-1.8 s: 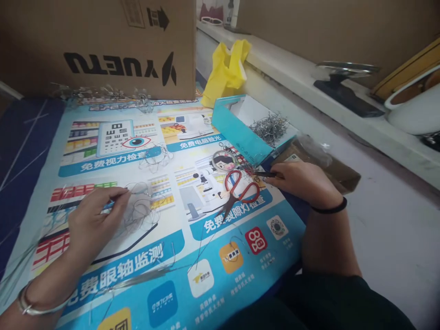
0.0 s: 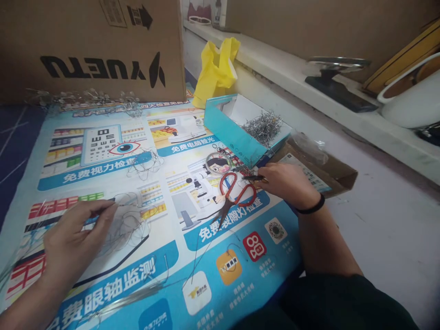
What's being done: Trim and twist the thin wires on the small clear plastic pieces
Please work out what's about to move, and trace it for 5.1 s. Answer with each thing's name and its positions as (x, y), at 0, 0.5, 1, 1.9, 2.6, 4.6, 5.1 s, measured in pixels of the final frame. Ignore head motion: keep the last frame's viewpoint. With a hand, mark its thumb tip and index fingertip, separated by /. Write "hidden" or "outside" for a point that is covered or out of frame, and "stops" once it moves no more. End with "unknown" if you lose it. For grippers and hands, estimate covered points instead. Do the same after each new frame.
yellow-handled needle-nose pliers: (258, 178) (253, 168) (262, 161) (266, 152) (258, 163) (280, 184) (277, 183)
right hand: (256, 181)/(265, 182) (258, 171)/(261, 174) (266, 167)/(273, 171) (263, 157)/(266, 154) (258, 168)/(260, 168) (279, 187)/(284, 187) (281, 187)/(285, 188)

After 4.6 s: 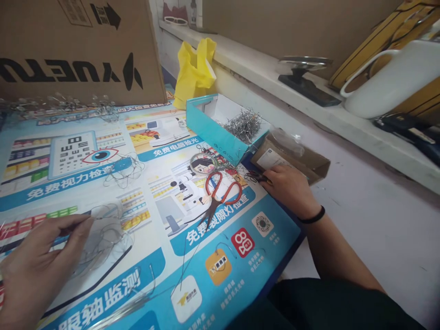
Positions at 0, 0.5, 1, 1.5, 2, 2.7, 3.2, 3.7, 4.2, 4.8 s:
yellow-handled needle-nose pliers: (263, 179) (261, 178) (267, 181) (241, 184) (151, 196) (138, 208) (116, 221) (132, 203) (122, 200) (123, 198)
small clear plastic piece with thin wires: hidden (98, 216) (97, 216) (104, 212) (95, 214) (79, 220) (107, 244) (95, 219) (106, 218) (113, 215)
right hand: (263, 182)/(268, 181) (265, 181)/(269, 183) (266, 184)/(263, 182) (238, 192)/(237, 191) (152, 202)/(158, 202) (137, 218)/(143, 214) (105, 245)/(101, 241) (119, 220)/(132, 221) (113, 212)/(121, 213) (114, 221)/(122, 215)

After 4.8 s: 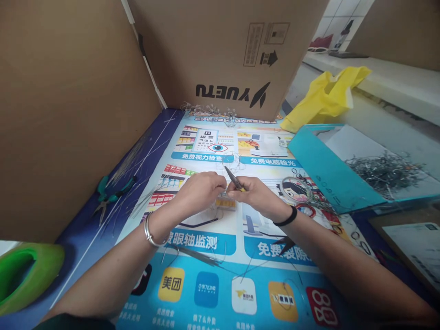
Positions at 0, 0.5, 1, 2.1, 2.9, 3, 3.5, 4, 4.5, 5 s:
yellow-handled needle-nose pliers: (237, 183) (239, 183) (240, 181) (242, 181) (244, 180) (243, 179) (243, 180) (241, 179) (238, 201) (239, 201)
small clear plastic piece with thin wires: (226, 191) (227, 192) (227, 188) (228, 186) (229, 185) (228, 184) (228, 185) (224, 177) (230, 182) (232, 182)
left hand: (220, 187)/(224, 192) (220, 189)/(221, 194) (226, 187)/(224, 190) (222, 185)/(228, 187) (225, 184)/(227, 185) (224, 182)/(226, 184) (226, 184)/(227, 185) (220, 174)/(221, 178) (223, 174)/(221, 176) (224, 176)/(223, 177)
right hand: (228, 195)/(231, 194) (230, 195)/(232, 192) (229, 191)/(233, 189) (231, 188)/(231, 187) (230, 185)/(232, 186) (231, 185)/(231, 185) (229, 186)/(231, 188) (237, 183)/(232, 187) (233, 203)/(233, 219) (233, 203)/(234, 220)

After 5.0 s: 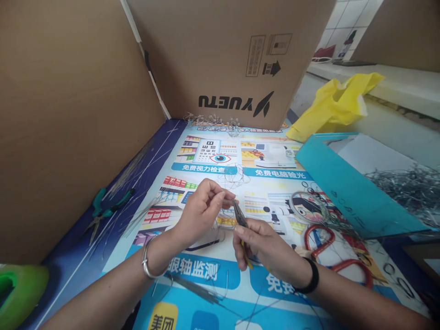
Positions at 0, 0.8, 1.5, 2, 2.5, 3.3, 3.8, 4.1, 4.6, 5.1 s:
left hand: (225, 193)/(224, 195) (224, 198)/(226, 207) (227, 197)/(232, 199) (228, 199)/(232, 201) (228, 199)/(232, 202) (227, 198)/(231, 199) (227, 201)/(234, 201) (226, 202)/(233, 201) (227, 202)/(231, 203) (227, 196)/(233, 199)
right hand: (235, 226)/(237, 246) (235, 227)/(242, 242) (236, 228)/(241, 247) (235, 227)/(242, 246) (237, 227)/(242, 243) (236, 229)/(244, 246) (237, 228)/(245, 247) (238, 234)/(247, 249) (238, 237)/(250, 248) (240, 232)/(249, 243)

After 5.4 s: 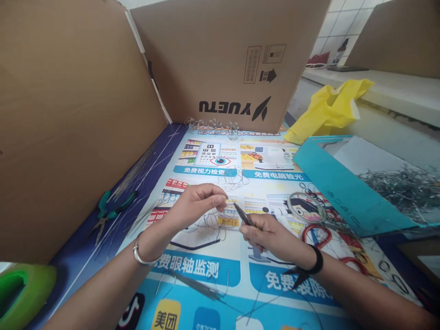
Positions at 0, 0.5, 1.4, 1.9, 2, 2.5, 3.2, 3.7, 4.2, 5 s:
yellow-handled needle-nose pliers: (247, 221) (244, 223) (241, 225) stops
left hand: (225, 198)/(226, 204) (226, 197)/(226, 202) (231, 201)/(231, 206) (232, 201)/(231, 204) (232, 201)/(231, 203) (231, 203)/(231, 202) stops
right hand: (240, 227)/(247, 238) (239, 230)/(245, 247) (236, 230)/(242, 249) (236, 231)/(242, 249) (236, 231)/(243, 250) (242, 236)/(242, 255) (238, 231)/(242, 250) (237, 231)/(243, 250) (237, 231)/(241, 252) (237, 230)/(241, 253)

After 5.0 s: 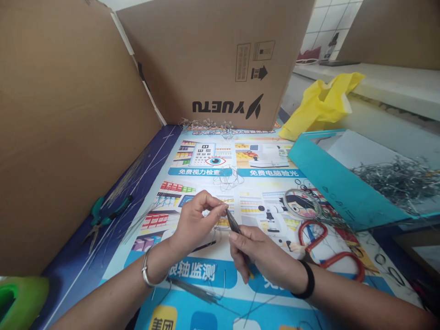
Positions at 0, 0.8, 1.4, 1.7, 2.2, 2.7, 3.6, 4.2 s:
yellow-handled needle-nose pliers: (235, 227) (235, 231) (236, 229) (236, 229) (238, 231) (244, 238) (252, 214) (234, 200)
small clear plastic piece with thin wires: (226, 207) (223, 207) (225, 208) (226, 208) (221, 212) (220, 225) (226, 210) (220, 209)
left hand: (225, 206)/(220, 209) (223, 204)/(214, 205) (224, 206)/(218, 208) (225, 206)/(219, 209) (222, 208)/(216, 211) (225, 218)/(217, 219) (224, 211)/(218, 213) (217, 209)/(217, 210)
right hand: (230, 231)/(236, 254) (230, 236)/(240, 252) (231, 234)/(239, 253) (230, 233)/(240, 253) (230, 237)/(241, 253) (236, 244)/(251, 251) (242, 221)/(251, 231) (224, 208)/(230, 211)

